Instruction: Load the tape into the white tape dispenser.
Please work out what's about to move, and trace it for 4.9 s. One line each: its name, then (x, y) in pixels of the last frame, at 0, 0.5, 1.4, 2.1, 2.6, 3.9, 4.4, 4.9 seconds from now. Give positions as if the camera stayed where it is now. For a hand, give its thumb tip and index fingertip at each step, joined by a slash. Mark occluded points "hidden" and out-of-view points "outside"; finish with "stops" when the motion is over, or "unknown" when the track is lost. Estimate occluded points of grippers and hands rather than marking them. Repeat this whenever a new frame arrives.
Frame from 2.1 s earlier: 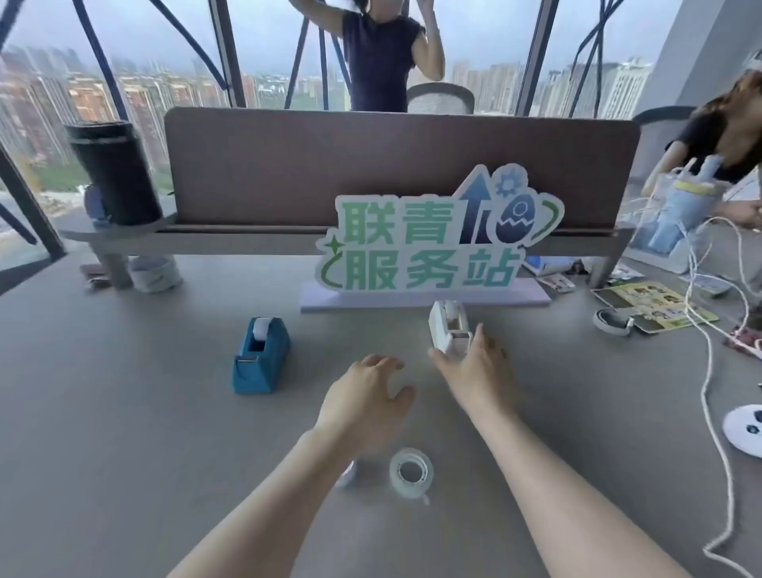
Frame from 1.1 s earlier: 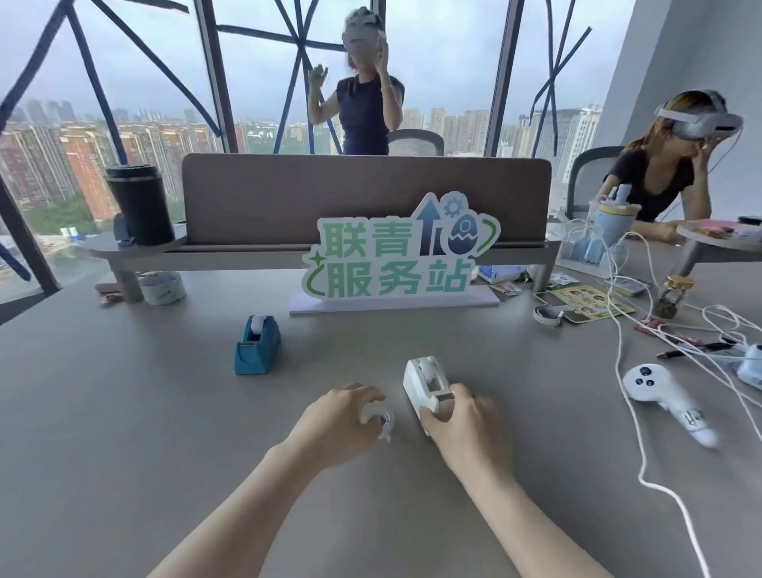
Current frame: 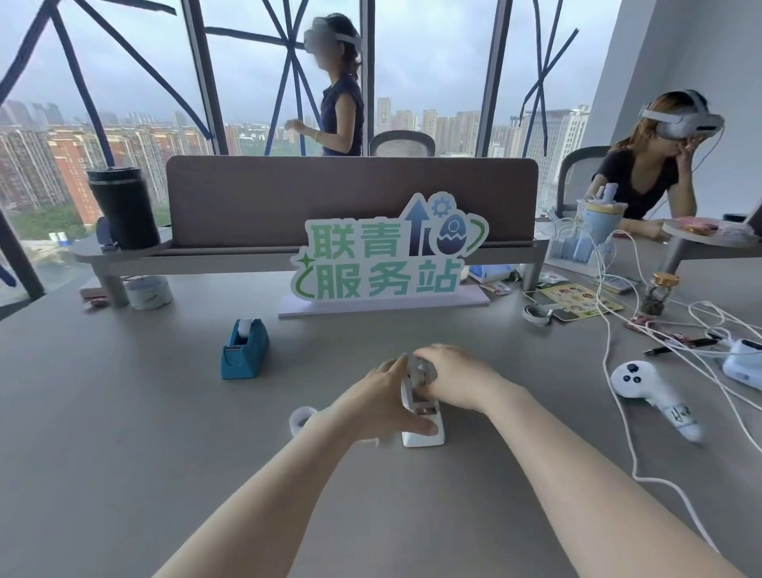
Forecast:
clear tape roll: (367, 425) (367, 425) (367, 425) (367, 425) hidden (366, 384) (379, 373) (380, 364)
wide whitish tape roll: (420, 371) (417, 375) (387, 372) (311, 379) (303, 423) stops
small plastic tape spindle: hidden hidden (385, 374) (333, 390) (323, 427) (382, 381) (390, 371) (391, 360)
left hand: (435, 428)/(407, 350) (426, 435)/(422, 375) (384, 393)/(383, 382) (312, 385)/(307, 402) (239, 438)/(261, 433) (379, 395)/(365, 374) (386, 385)/(380, 358) (379, 366)/(384, 343)
right hand: (415, 385)/(413, 357) (417, 388)/(414, 373) (381, 384)/(377, 380) (334, 391)/(336, 398) (319, 427)/(323, 429) (380, 378)/(379, 380) (388, 370)/(383, 369) (397, 362)/(389, 355)

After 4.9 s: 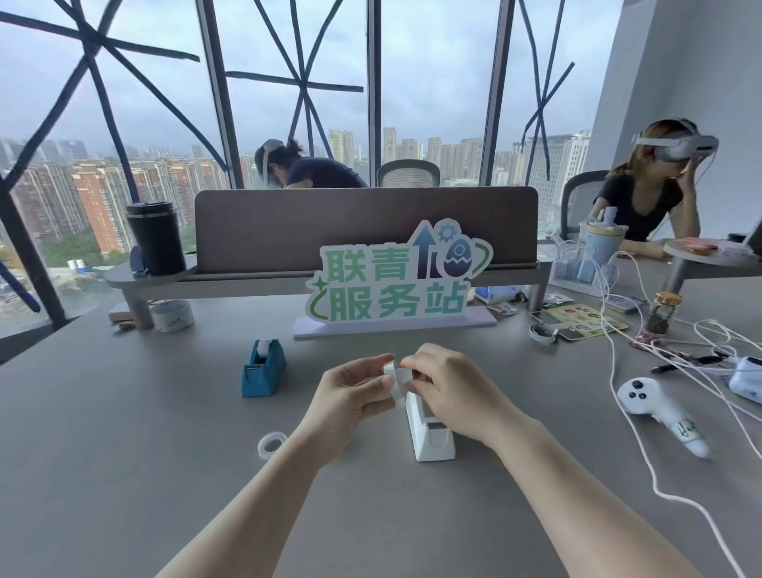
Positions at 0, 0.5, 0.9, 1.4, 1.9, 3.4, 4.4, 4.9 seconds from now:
clear tape roll: (393, 379) (401, 369) (406, 371) (407, 377) (411, 379) (428, 376) (424, 382) (426, 384)
left hand: (393, 381)/(397, 359) (405, 371)/(405, 343) (411, 376)/(401, 349) (421, 384)/(404, 358) (422, 391)/(406, 359) (430, 394)/(423, 412) (435, 405)/(432, 411) (431, 410)/(429, 415)
right hand: (409, 377)/(402, 371) (405, 368)/(401, 364) (417, 362)/(403, 371) (406, 363)/(408, 393) (414, 361)/(420, 392) (424, 368)/(420, 365) (424, 380)/(412, 367) (427, 383)/(417, 369)

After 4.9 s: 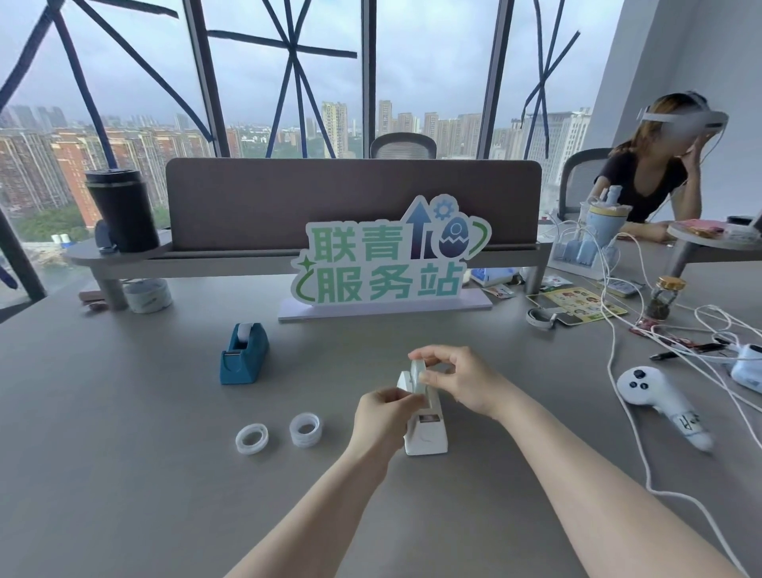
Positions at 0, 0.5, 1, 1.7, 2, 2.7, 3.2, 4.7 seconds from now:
left hand: (422, 403)/(420, 408) (410, 404)/(418, 410) (405, 389)/(408, 355) (416, 392)/(409, 356) (417, 388)/(409, 355) (416, 390)/(416, 358) (417, 391)/(416, 360) (408, 371)/(418, 380)
right hand: (419, 372)/(408, 357) (417, 372)/(404, 357) (416, 377)/(409, 354) (414, 378)/(422, 365) (418, 378)/(421, 366) (419, 377)/(422, 389) (423, 379)/(430, 400) (421, 397)/(426, 379)

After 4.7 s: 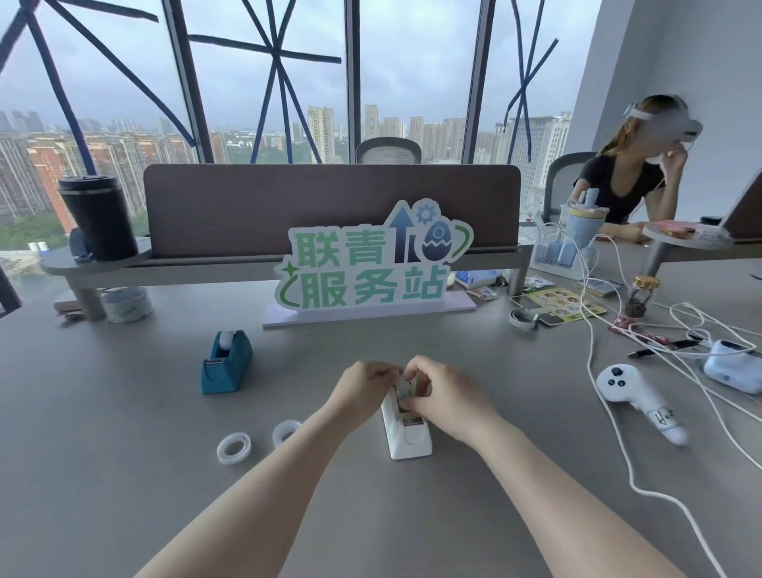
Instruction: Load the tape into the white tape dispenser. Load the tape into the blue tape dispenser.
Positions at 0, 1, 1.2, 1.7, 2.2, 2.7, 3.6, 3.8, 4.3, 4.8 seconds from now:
white tape dispenser: (407, 425) (407, 425) (407, 425) (406, 426) (406, 425) (406, 422) (407, 385) (405, 356) (403, 351) (402, 351)
clear tape roll: (405, 386) (401, 388) (402, 388) (407, 391) (407, 390) (405, 392) (405, 362) (403, 338) stops
left hand: (392, 375)/(402, 383) (384, 395)/(405, 372) (386, 386)/(407, 374) (399, 379)/(399, 372) (398, 382)/(398, 373) (382, 385)/(384, 371) (402, 408)/(399, 376) (404, 378)/(392, 348) (385, 370)/(382, 345) (215, 370)/(214, 355)
right hand: (405, 401)/(410, 382) (405, 384)/(402, 385) (409, 396)/(408, 398) (424, 426)/(425, 428) (427, 446)/(433, 455) (434, 423)/(434, 419) (431, 378)/(432, 391) (424, 347)/(413, 358) (413, 338)/(410, 329) (257, 377)/(258, 358)

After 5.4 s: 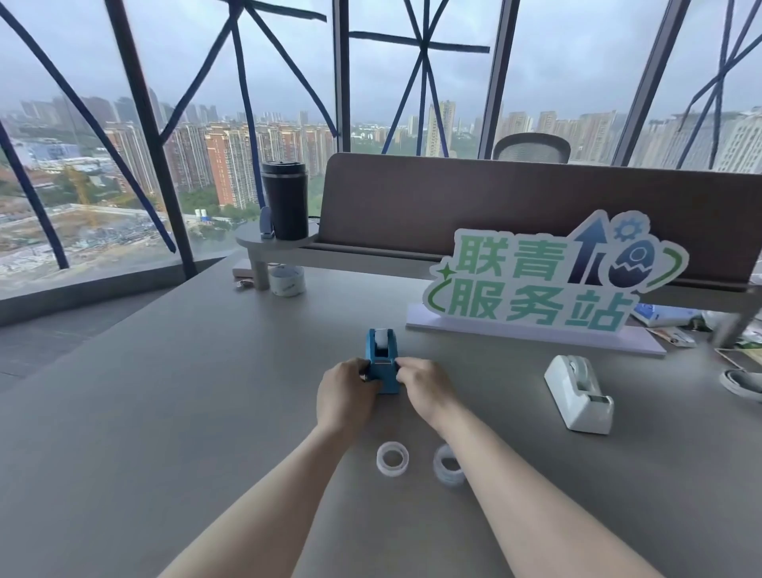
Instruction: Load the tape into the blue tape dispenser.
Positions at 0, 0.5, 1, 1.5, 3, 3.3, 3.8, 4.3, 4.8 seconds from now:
blue tape dispenser: (381, 361) (427, 394) (525, 444) (529, 474) (529, 483) stops
small white tape roll: (381, 338) (427, 367) (525, 411) (534, 440) (527, 420) (511, 437) (516, 447) (515, 435) (528, 412)
small plastic tape spindle: hidden hidden hidden hidden hidden (496, 426) (501, 435) (500, 419) (468, 425)
left hand: (379, 383)/(379, 368) (415, 415)/(417, 394) (521, 460)/(518, 435) (526, 502)/(520, 471) (517, 412)/(512, 401) (502, 430)/(508, 422) (498, 437)/(505, 430) (514, 458)/(515, 433) (476, 435)/(467, 433)
right hand: (403, 378)/(401, 390) (459, 415)/(435, 411) (567, 477)/(540, 454) (572, 503)/(551, 485) (507, 429)/(504, 395) (493, 447)/(484, 400) (490, 454)/(487, 415) (489, 442)/(487, 403) (495, 414)/(491, 393)

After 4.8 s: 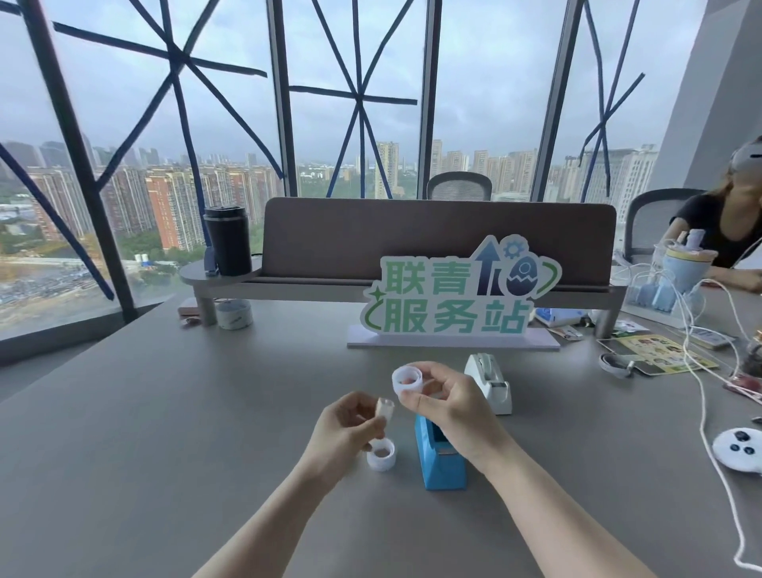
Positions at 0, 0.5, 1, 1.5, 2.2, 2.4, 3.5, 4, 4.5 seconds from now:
wide whitish tape roll: (381, 454) (381, 454) (381, 454) (381, 454) (379, 453) (384, 449) (420, 391) (425, 389) (428, 387)
small white tape roll: (407, 380) (399, 413) (355, 413) (341, 410) stops
small plastic tape spindle: (385, 410) (318, 420) (312, 423) (322, 412) (420, 413) (428, 415) (422, 391) (426, 389) (429, 388)
left hand: (390, 416)/(385, 418) (311, 420)/(313, 425) (321, 421)/(315, 410) (326, 414)/(327, 414) (392, 461)/(380, 425) (399, 461)/(391, 429) (423, 415)/(417, 414) (429, 411)/(420, 409) (437, 413)/(425, 374)
right hand: (398, 394)/(395, 379) (403, 423)/(398, 405) (362, 417)/(361, 408) (362, 401)/(362, 395) (416, 409)/(421, 414) (427, 409)/(429, 416) (430, 389)/(425, 383) (435, 388)/(430, 382) (439, 385)/(433, 378)

